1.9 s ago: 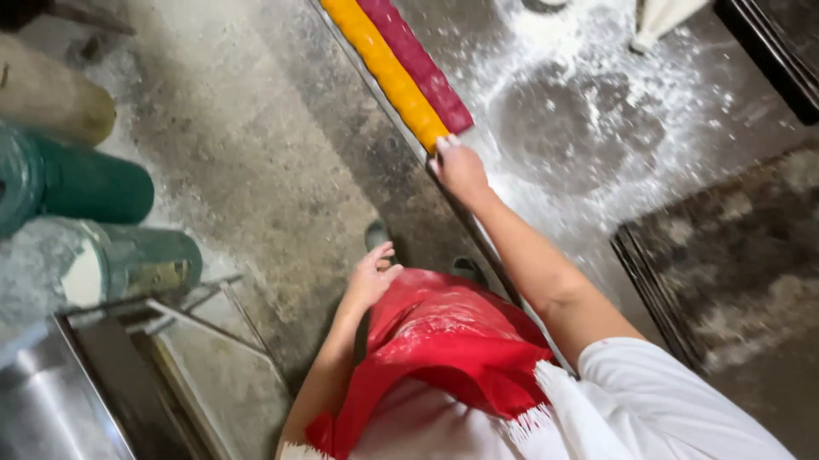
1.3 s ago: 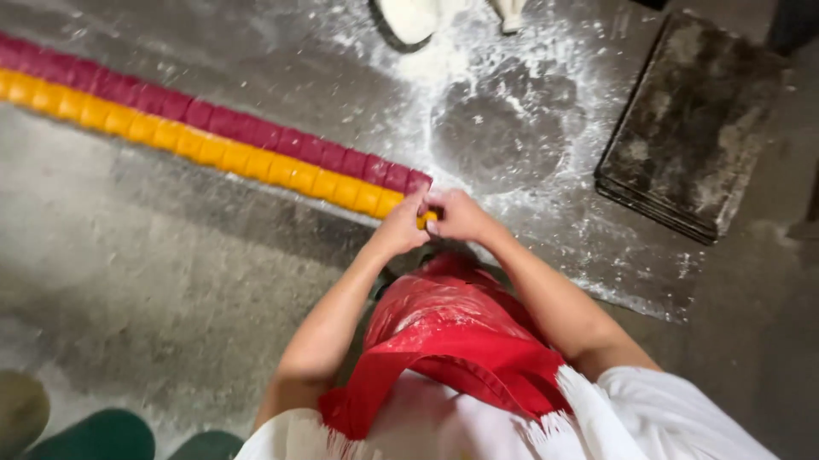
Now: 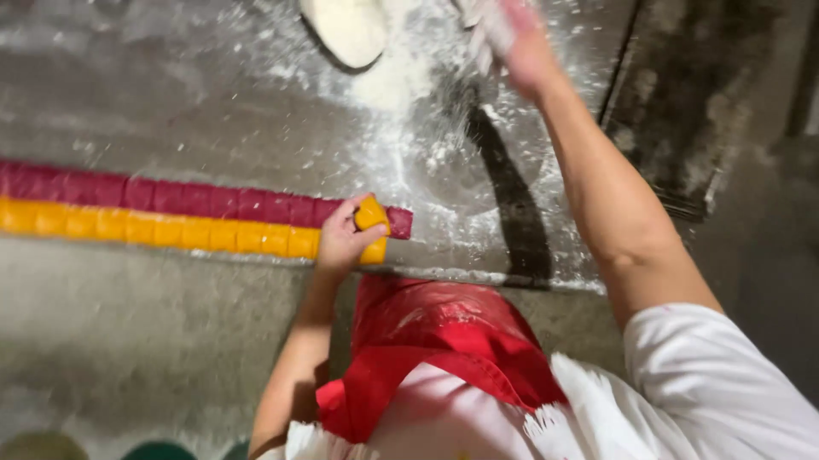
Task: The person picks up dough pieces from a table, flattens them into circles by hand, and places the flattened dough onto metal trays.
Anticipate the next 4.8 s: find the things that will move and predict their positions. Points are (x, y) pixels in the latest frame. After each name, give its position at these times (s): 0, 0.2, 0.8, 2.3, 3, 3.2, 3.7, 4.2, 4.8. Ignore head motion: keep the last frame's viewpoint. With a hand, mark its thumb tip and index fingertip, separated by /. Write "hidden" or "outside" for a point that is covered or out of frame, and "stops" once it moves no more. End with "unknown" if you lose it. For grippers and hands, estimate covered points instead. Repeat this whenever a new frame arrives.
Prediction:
yellow dough piece: (370, 215) (378, 199) (449, 178) (521, 211) (511, 207) (448, 214) (365, 205) (459, 197) (561, 220)
purple dough piece: (399, 224) (399, 224) (399, 224) hidden hidden hidden (444, 208) (476, 197) (553, 217)
left hand: (383, 228)/(374, 194) (388, 217)/(378, 178) (458, 192)/(448, 163) (510, 210)/(502, 191) (480, 207)/(475, 195) (459, 229)/(451, 195) (382, 227)/(369, 196) (483, 218)/(478, 168) (564, 247)/(562, 183)
right hand: (487, 27)/(483, 15) (520, 77)/(510, 62) (512, 133)/(544, 98) (535, 178)/(527, 154) (524, 200)/(517, 182) (480, 190)/(475, 164) (451, 201)/(450, 191) (477, 214)/(484, 179) (578, 228)/(578, 207)

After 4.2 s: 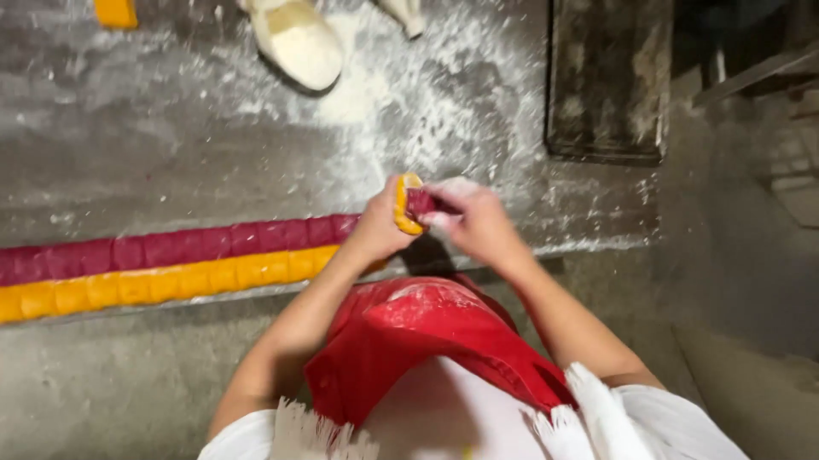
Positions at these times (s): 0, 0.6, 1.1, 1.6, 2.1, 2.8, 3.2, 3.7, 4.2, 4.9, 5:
yellow dough piece: (406, 204) (484, 203) (422, 208) (409, 189) (470, 176) (470, 170) (424, 186) (422, 208) (428, 212) (425, 211) (418, 212)
purple dough piece: (420, 201) (465, 204) (418, 208) (414, 192) (453, 179) (444, 179) (431, 197) (419, 215) hidden hidden hidden
left hand: (433, 219)/(417, 175) (510, 226)/(492, 170) (454, 232)/(429, 173) (434, 206)/(422, 162) (503, 193)/(485, 145) (490, 166)/(480, 144) (441, 197)/(426, 175) (423, 211)/(429, 186) (422, 216)/(425, 208) (397, 202)/(400, 194) (413, 206)/(408, 188)
right hand: (424, 215)/(421, 182) (515, 206)/(509, 187) (454, 201)/(442, 164) (424, 190)/(433, 135) (497, 181)/(491, 160) (509, 177)/(496, 154) (433, 189)/(435, 175) (437, 214)/(444, 194) (440, 215)/(439, 208) (430, 162)/(444, 137) (467, 163)/(481, 142)

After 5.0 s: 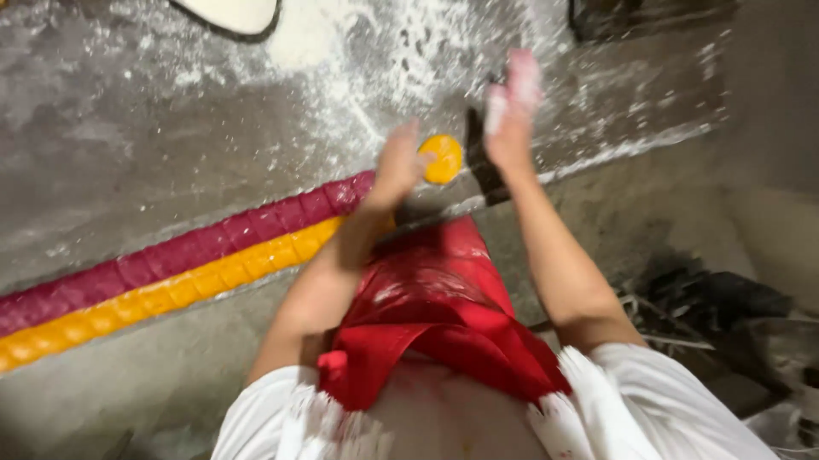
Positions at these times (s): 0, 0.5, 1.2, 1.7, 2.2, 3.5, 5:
yellow dough piece: (440, 158) (461, 54) (456, 68) (467, 69) (478, 70) (470, 85) (459, 74)
left hand: (432, 158)/(423, 135) (440, 88)/(462, 53) (433, 72)/(405, 49) (410, 88)/(413, 67) (502, 138)/(503, 75) (458, 109)/(444, 72) (479, 152)/(475, 89)
right hand: (496, 94)/(514, 58) (620, 70)/(658, 29) (447, 6)/outside (423, 65)/(424, 8) (539, 60)/(507, 53) (521, 63)/(512, 59) (513, 68)/(500, 67)

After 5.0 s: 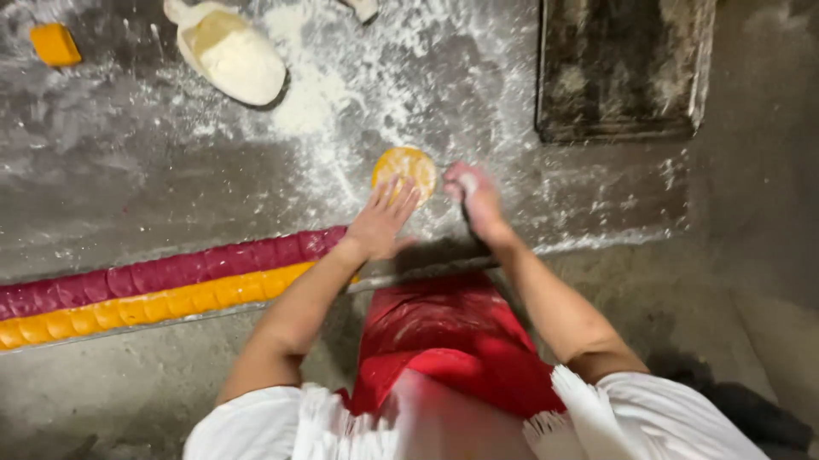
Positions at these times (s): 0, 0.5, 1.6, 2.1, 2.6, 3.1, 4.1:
yellow dough piece: (404, 175) (408, 180) (405, 174) (415, 192) (410, 188) (409, 183) (422, 185)
left hand: (417, 240)/(416, 188) (442, 217)/(430, 171) (361, 181)/(364, 171) (408, 195)/(397, 186) (425, 216)/(400, 180) (439, 217)/(436, 172) (399, 212)/(386, 204)
right hand: (459, 173)/(451, 170) (465, 175)/(463, 158) (375, 207)/(379, 166) (433, 179)/(423, 146) (437, 143)/(433, 133) (457, 170)/(451, 164) (443, 127)/(453, 112)

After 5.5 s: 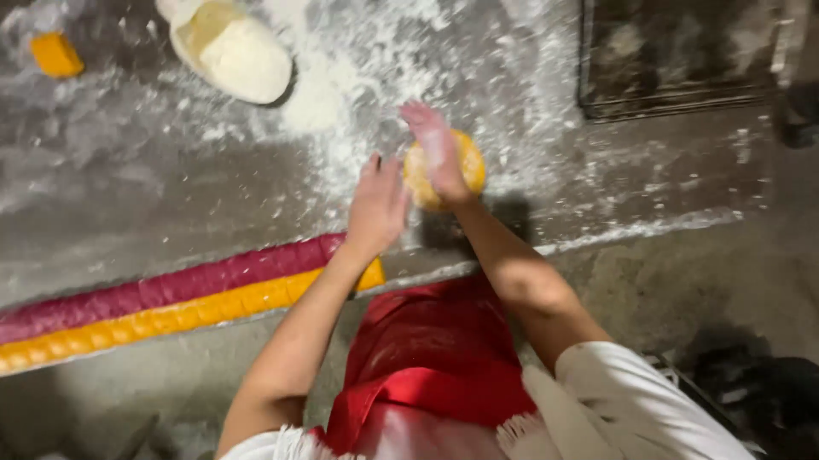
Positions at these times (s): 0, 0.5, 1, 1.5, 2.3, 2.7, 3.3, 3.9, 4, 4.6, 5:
yellow dough piece: (444, 169) (434, 159) (441, 163) (432, 157) stops
left hand: (406, 190)/(397, 161) (468, 217)/(471, 164) (463, 215)/(476, 169) (371, 202)/(372, 168) (388, 217)/(372, 193) (393, 217)/(375, 194) (404, 198)/(384, 170) (409, 215)/(390, 191) (396, 224)/(379, 202) (350, 209)/(347, 186) (331, 207)/(331, 185)
right hand: (421, 130)/(414, 102) (496, 179)/(488, 162) (505, 193)/(507, 173) (419, 381)/(411, 418) outside outside (683, 429)/(557, 447) outside (726, 250)/(564, 336) outside outside

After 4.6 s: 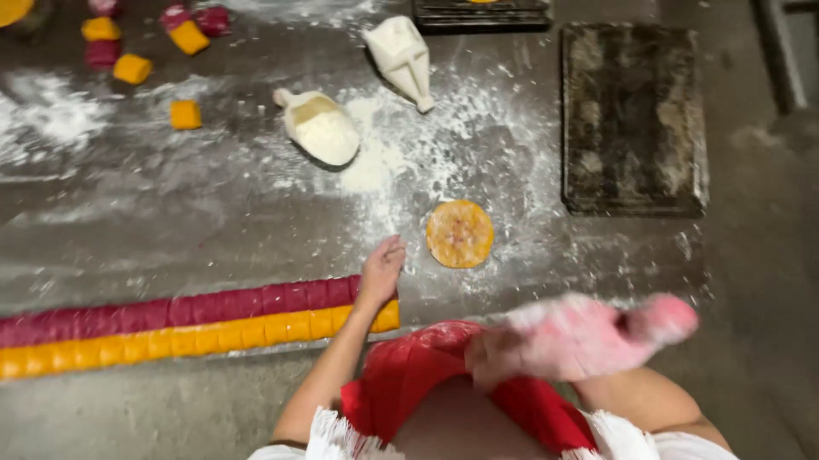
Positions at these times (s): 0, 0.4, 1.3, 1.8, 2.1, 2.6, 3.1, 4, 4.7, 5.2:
left hand: (402, 253)/(399, 238) (388, 249)/(388, 234) (379, 264)/(379, 250) (375, 259)/(375, 247) (417, 251)/(412, 229) (496, 283)/(491, 236) (513, 261)/(503, 220) (399, 248)/(399, 230) (422, 260)/(416, 252) (417, 269)/(406, 262)
right hand: (616, 280)/(510, 292) (564, 376)/(439, 345) (438, 230)/(449, 206) (413, 247)/(432, 211) (429, 223)/(433, 197) (529, 262)/(511, 254) (515, 249)/(506, 234) (449, 282)/(457, 242) (446, 272)/(438, 233) (453, 238)/(446, 199)

